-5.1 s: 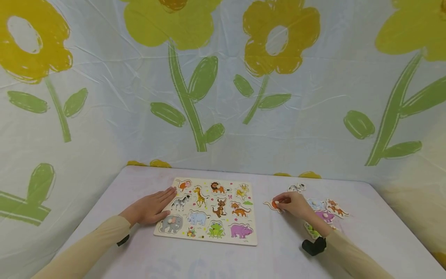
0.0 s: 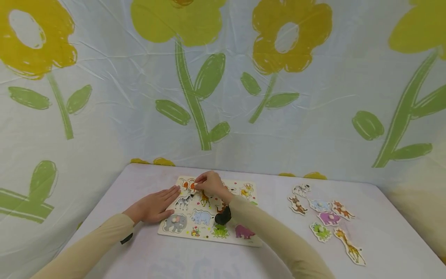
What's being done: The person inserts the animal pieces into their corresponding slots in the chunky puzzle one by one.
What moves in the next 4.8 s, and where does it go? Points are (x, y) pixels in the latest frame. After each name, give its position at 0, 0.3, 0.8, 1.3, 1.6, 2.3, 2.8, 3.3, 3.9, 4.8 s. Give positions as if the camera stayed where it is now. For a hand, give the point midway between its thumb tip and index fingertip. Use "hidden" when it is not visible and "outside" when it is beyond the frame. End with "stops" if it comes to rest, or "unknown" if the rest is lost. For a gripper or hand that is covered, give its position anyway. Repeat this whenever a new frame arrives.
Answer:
right hand: (202, 185) (200, 184) (198, 183) (196, 182) (195, 182) (194, 182) (194, 183) (195, 184) (199, 184) (218, 187)

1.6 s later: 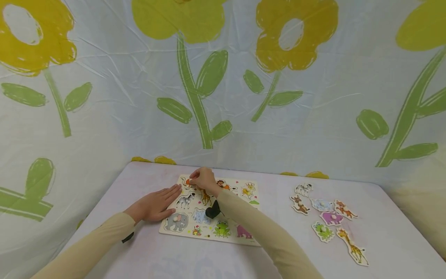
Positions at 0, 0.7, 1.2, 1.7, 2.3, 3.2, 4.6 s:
right hand: (197, 181) (196, 181) (196, 182) (197, 182) (201, 183) (220, 186) (278, 195)

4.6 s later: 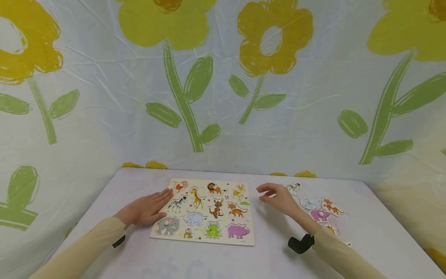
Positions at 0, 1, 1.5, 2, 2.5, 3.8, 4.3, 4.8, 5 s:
zebra puzzle piece: (294, 188) (294, 188) (294, 188) (294, 188) (294, 188) (291, 189) (290, 188) (288, 185) (285, 185)
right hand: (266, 194) (295, 183) (299, 181) (301, 183) (301, 186) (301, 187) (302, 185) (299, 182) (297, 182)

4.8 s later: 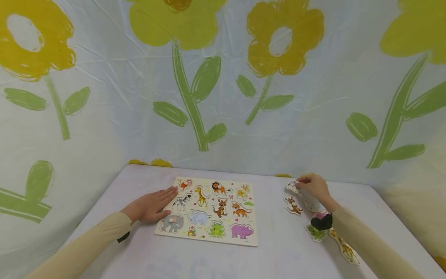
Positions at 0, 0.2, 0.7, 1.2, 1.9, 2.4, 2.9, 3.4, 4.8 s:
zebra puzzle piece: (293, 187) (290, 187) (283, 187) (270, 187) (252, 187) (237, 189) (227, 191) (216, 192) (190, 195)
right hand: (304, 184) (302, 184) (293, 184) (281, 184) (261, 184) (248, 187) (237, 190) (225, 191) (199, 193)

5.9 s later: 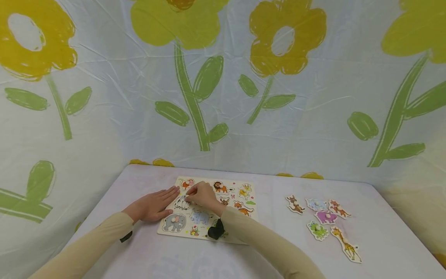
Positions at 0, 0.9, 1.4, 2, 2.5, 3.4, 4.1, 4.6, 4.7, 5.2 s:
right hand: (193, 198) (190, 200) (192, 201) (195, 198) (213, 186) (265, 193) (304, 193) (309, 202) (309, 202) (304, 202)

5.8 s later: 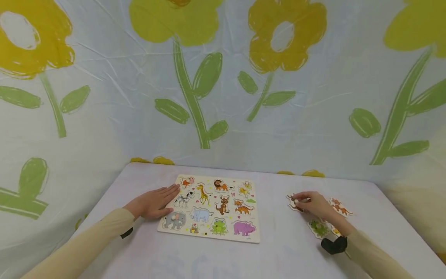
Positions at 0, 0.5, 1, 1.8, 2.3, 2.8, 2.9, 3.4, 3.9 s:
brown kangaroo puzzle piece: (294, 202) (294, 203) (294, 203) (280, 201) (268, 199) (252, 200) (250, 200) (238, 202) (230, 203)
right hand: (302, 202) (301, 203) (302, 202) (288, 200) (274, 197) (260, 197) (258, 198) (247, 200) (239, 202)

